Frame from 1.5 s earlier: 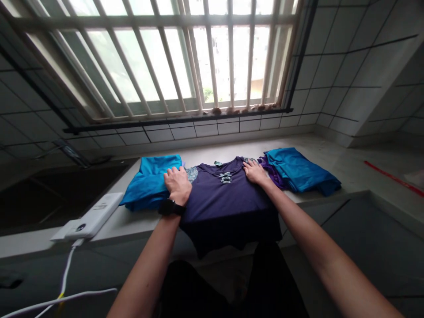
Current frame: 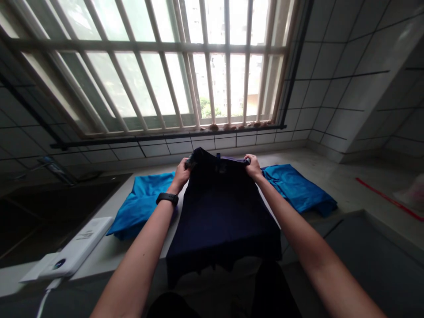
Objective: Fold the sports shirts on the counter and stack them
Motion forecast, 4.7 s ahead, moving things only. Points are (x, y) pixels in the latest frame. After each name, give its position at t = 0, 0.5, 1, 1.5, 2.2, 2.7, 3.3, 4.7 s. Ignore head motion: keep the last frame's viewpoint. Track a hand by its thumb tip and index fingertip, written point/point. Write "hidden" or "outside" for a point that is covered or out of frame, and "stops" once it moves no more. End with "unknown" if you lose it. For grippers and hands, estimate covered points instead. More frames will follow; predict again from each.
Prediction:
dark purple sports shirt with patterned shoulders: (223, 212) (220, 207) (221, 209) (221, 201) (223, 211) (224, 206) (223, 206) (213, 204)
left hand: (198, 165)/(193, 164) (181, 213)/(184, 210) (185, 237)/(194, 229) (190, 218)/(191, 210) (179, 232)/(189, 214) (197, 212)/(198, 204) (198, 212)/(198, 204) (212, 225)/(202, 223)
right hand: (243, 166)/(243, 162) (259, 205)/(259, 202) (267, 220)/(254, 215) (259, 200)/(256, 197) (282, 207)/(266, 199) (253, 186)/(253, 184) (255, 177)/(251, 168) (242, 196)/(242, 186)

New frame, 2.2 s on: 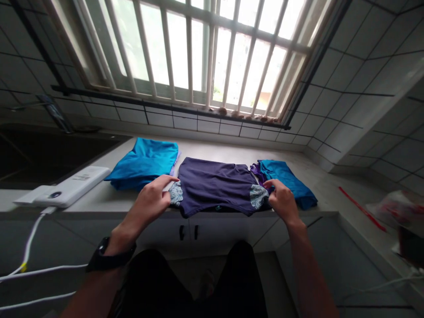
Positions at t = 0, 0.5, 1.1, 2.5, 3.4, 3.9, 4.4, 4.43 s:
dark purple sports shirt with patterned shoulders: (216, 185) (216, 186) (215, 185) (207, 180) (211, 186) (209, 194) (209, 183) (209, 183)
left hand: (172, 193)/(184, 181) (190, 185)/(192, 179) (191, 185)/(192, 178) (202, 197)/(194, 194) (171, 210)/(185, 206) (165, 213)/(165, 210) (188, 168)/(185, 158) (190, 171)/(188, 162)
right hand: (269, 194)/(257, 185) (247, 174)/(246, 173) (250, 166)/(248, 158) (235, 180)/(236, 172) (233, 219)/(219, 208) (249, 222)/(243, 213) (245, 173)/(243, 161) (243, 175)/(239, 165)

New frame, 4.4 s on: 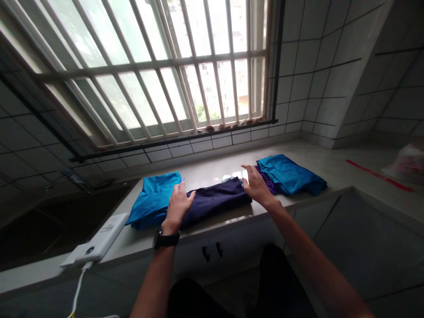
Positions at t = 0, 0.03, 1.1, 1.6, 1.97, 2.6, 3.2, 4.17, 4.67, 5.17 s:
dark purple sports shirt with patterned shoulders: (216, 198) (216, 197) (214, 199) (214, 197) (221, 199) (219, 208) (221, 201) (222, 216) (222, 218) (159, 181)
left hand: (193, 189)/(188, 182) (196, 192)/(192, 184) (201, 203)/(201, 196) (209, 207)/(200, 206) (201, 214)/(207, 209) (192, 222)/(191, 224) (214, 202)/(212, 193) (207, 222)/(210, 222) (209, 220)/(206, 202) (140, 175)/(132, 162)
right hand: (245, 178)/(240, 168) (244, 180)/(238, 172) (224, 202)/(222, 192) (229, 193)/(226, 185) (224, 235)/(210, 220) (232, 214)/(226, 215) (226, 205)/(226, 197) (235, 207)/(242, 193) (228, 201)/(229, 197) (170, 156)/(176, 146)

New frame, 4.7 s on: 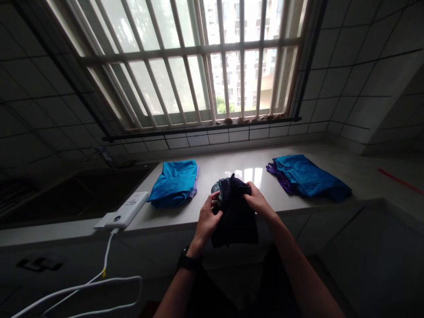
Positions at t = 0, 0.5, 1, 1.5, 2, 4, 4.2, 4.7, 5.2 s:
dark purple sports shirt with patterned shoulders: (233, 210) (176, 166) (180, 176) (183, 180) (178, 181) (162, 181) (162, 184) (166, 184) (166, 184)
turquoise sports shirt with a crest: (310, 177) (310, 177) (310, 177) (310, 177) (310, 177) (304, 168) (307, 170) (303, 168) (296, 168)
left hand: (221, 210)/(220, 193) (162, 159)/(155, 146) (179, 174)/(180, 172) (178, 174)/(179, 172) (171, 175)/(161, 175) (183, 168)/(179, 168) (182, 170)/(179, 170) (222, 173)/(225, 170) (222, 180)/(225, 176)
right hand: (242, 194)/(242, 190) (190, 144)/(196, 135) (182, 177)/(177, 171) (192, 171)/(197, 163) (183, 175)/(185, 167) (288, 179)/(298, 175) (285, 179)/(294, 175) (290, 175)/(294, 176) (290, 148)/(291, 158)

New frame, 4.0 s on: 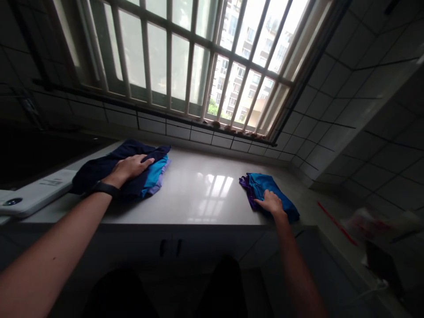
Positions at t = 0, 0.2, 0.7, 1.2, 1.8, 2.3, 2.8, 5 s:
turquoise sports shirt with a crest: (270, 190) (272, 191) (270, 190) (265, 188) (212, 146) (210, 187) (206, 187) (209, 195)
left hand: (151, 158)/(145, 156) (149, 160)/(144, 158) (196, 175)/(200, 173) (194, 182)/(198, 179) (204, 188)/(202, 181) (197, 184)/(200, 183) (191, 180)/(194, 182) (190, 179)/(188, 169)
right hand: (256, 197)/(264, 194) (253, 196)/(261, 194) (258, 192)/(261, 194) (265, 169)/(263, 178) (267, 128)/(257, 133) (229, 167)/(228, 169) (212, 191)/(210, 185) (215, 191)/(216, 195)

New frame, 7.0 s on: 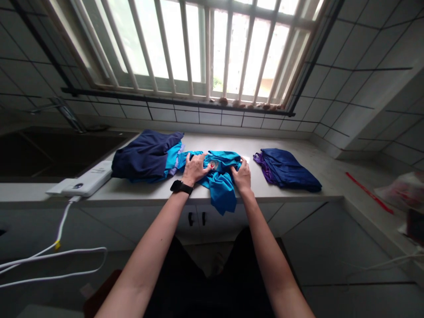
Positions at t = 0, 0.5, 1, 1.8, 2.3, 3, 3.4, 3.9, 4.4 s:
turquoise sports shirt with a crest: (220, 178) (220, 178) (219, 177) (219, 179) (219, 180) (219, 178) (219, 179) (219, 182) (217, 195)
left hand: (210, 165)/(208, 156) (210, 165)/(207, 157) (209, 165)/(208, 159) (209, 166)/(208, 160) (209, 166)/(208, 160) (208, 166)/(208, 160) (209, 166)/(208, 159) (212, 174)/(205, 176) (219, 174)/(213, 166)
right hand: (232, 166)/(237, 159) (230, 170)/(229, 164) stops

